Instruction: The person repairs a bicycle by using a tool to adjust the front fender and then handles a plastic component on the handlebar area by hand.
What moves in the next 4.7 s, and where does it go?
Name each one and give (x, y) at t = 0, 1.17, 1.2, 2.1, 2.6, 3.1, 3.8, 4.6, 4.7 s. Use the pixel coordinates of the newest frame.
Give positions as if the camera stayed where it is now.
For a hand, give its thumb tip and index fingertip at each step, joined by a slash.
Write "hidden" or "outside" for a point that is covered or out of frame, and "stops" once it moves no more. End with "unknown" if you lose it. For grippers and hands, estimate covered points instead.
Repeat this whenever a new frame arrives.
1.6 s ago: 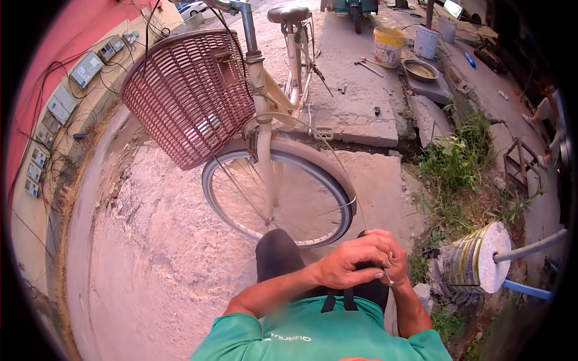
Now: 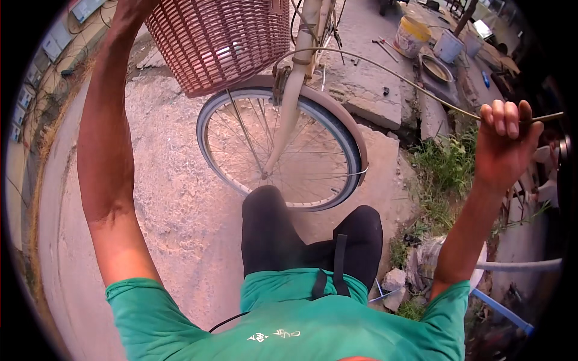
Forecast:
beige bicycle with pink basket: (296, 77) (322, 38) (323, 33) (348, 27) (332, 85) (326, 82) (329, 66) (321, 61) (328, 54)
tan brake cable: (415, 86) (371, 75) (370, 75) (384, 73) (376, 69) (381, 68) outside outside outside
right hand: (539, 129)/(525, 99) (315, 51)/(316, 47) (315, 49)/(316, 45) (326, 35)/(328, 33) (319, 20)/(322, 19) (313, 23)/(318, 14) (338, 27)/(330, 18) (355, 8)/outside (365, 9)/(365, 1)

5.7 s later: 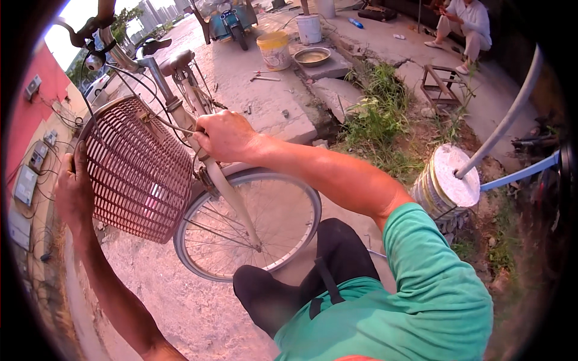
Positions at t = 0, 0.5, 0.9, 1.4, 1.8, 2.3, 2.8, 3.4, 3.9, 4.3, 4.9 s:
beige bicycle with pink basket: (190, 131) (182, 122) (203, 157) (196, 146) (203, 166) (196, 156) (180, 124) (201, 175) (205, 172) (191, 128) (188, 125)
tan brake cable: (176, 127) (168, 122) (158, 118) (173, 113) (162, 124) (161, 115) (149, 130) (157, 120) (155, 121) (162, 127) (153, 121)
left hand: (79, 145)/(79, 162) (79, 144)/(79, 164) (78, 144)/(77, 165) (80, 141)/(80, 165) (80, 143)/(77, 166) (79, 143)/(79, 165) (75, 155)/(72, 151) (73, 151)/(70, 154) stops
right hand: (196, 137)/(203, 134) (186, 129)/(194, 128) (168, 119)/(176, 115) (199, 111)/(205, 107) (180, 133)/(191, 130) (176, 121)/(184, 125) (163, 146)/(175, 152) (165, 136)/(174, 147) (170, 140)/(176, 148) (176, 157)/(180, 156) (170, 149)/(171, 148)

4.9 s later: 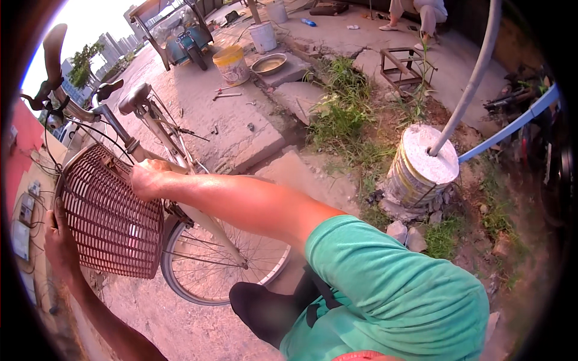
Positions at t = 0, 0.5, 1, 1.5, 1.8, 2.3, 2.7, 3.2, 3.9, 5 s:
beige bicycle with pink basket: (154, 159) (170, 195) (153, 162) (153, 161) (155, 161) (157, 166) (160, 167) (162, 166) (150, 188) (73, 156)
tan brake cable: (122, 161) (115, 157) (123, 164) (122, 164) (133, 167) (146, 167) (149, 167) (149, 164) (72, 99) (72, 99)
left hand: (56, 203)/(57, 209) (58, 199)/(62, 219) (57, 199)/(62, 214) (54, 204)/(52, 207) (58, 200)/(59, 208) (57, 200)/(56, 207) (57, 201)/(49, 206) (58, 197)/(60, 207) (60, 192)/(60, 206) (80, 215)/(73, 218)
right hand: (142, 185)/(143, 183) (127, 161)/(136, 165) (130, 181)/(143, 187) (131, 174)/(145, 176) (140, 184)/(150, 182) (159, 198)/(166, 194) (169, 204)/(171, 201) (176, 207)/(171, 200) (177, 207)/(170, 201) (194, 207)/(184, 194)

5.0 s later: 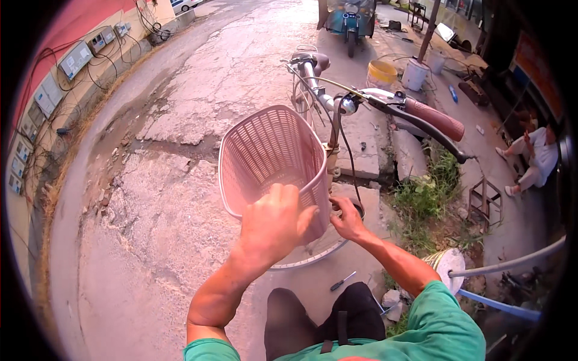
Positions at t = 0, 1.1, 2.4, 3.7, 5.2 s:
beige bicycle with pink basket: (330, 158) (333, 150) (327, 176) (318, 165) (335, 187)
tan brake cable: (332, 83) (332, 83) (347, 115) (308, 50) (302, 79)
left hand: (315, 210)/(295, 199) (345, 233)/(331, 206) (281, 111)/(284, 112) (229, 50)/(237, 52) (273, 90)/(280, 98)
right hand: (336, 215)/(334, 200) (423, 98)/(429, 119) (428, 105)/(433, 118) (434, 109)/(438, 118) (443, 107)/(449, 118)

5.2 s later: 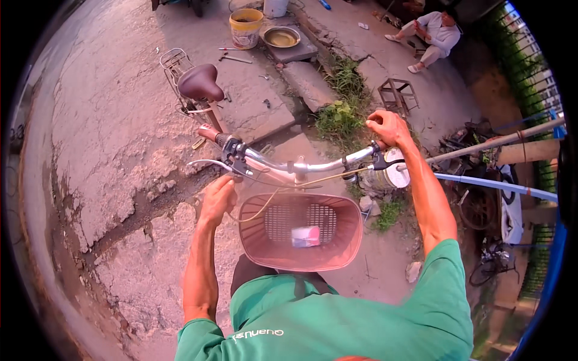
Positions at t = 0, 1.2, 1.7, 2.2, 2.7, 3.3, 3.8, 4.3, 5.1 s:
beige bicycle with pink basket: (291, 180) (260, 164) (260, 164) (260, 168) (254, 168) (268, 168) (271, 167) (269, 174) (274, 182)
tan brake cable: (280, 190) (249, 208) (258, 190) (271, 192) (281, 192) (302, 185) (298, 187) (301, 187) (287, 192)
left hand: (231, 183)/(240, 183) (217, 234)/(219, 224) (252, 255)/(254, 234) (255, 269)/(259, 252) (193, 155)/(201, 129) (211, 139)/(229, 115) (221, 128)/(244, 102) (221, 148)/(232, 127) (221, 152)/(224, 138)
right hand: (376, 124)/(378, 121) (282, 210)/(278, 182) (251, 247)/(249, 230) (290, 217)/(287, 219) (340, 206)/(323, 215) (355, 191)/(336, 192) (348, 191)/(329, 194) (360, 176)/(340, 178) (216, 190)/(210, 188)

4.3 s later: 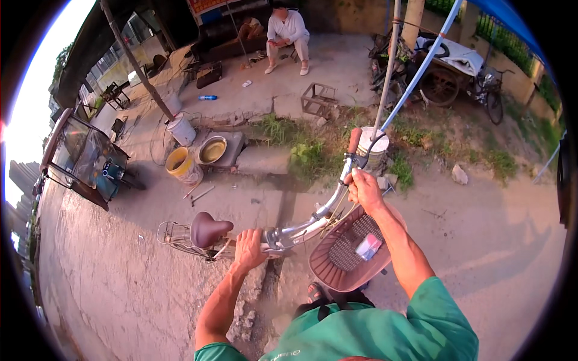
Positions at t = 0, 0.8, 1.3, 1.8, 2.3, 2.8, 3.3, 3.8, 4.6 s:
beige bicycle with pink basket: (312, 230) (320, 231) (317, 230) (316, 232) (316, 229) (315, 231) (324, 226) (340, 233) (338, 231)
tan brake cable: (336, 212) (333, 225) (333, 219) (336, 217) (333, 218) (335, 219) (340, 211) stops
left hand: (269, 248)/(262, 231) (272, 251)/(265, 242) (272, 251)/(266, 239) (271, 246)/(266, 240) (272, 248)/(266, 238) (281, 252)/(267, 240) (303, 266)/(284, 254) (313, 262)/(295, 249) (310, 263)/(293, 251)
right hand: (354, 170)/(347, 184) (296, 270)/(291, 274) (297, 263)/(296, 268) (291, 252)/(294, 256) (290, 254)/(293, 259) (292, 252)/(292, 251) (316, 253)/(317, 257) (326, 249)/(325, 251) (327, 263)/(326, 265)

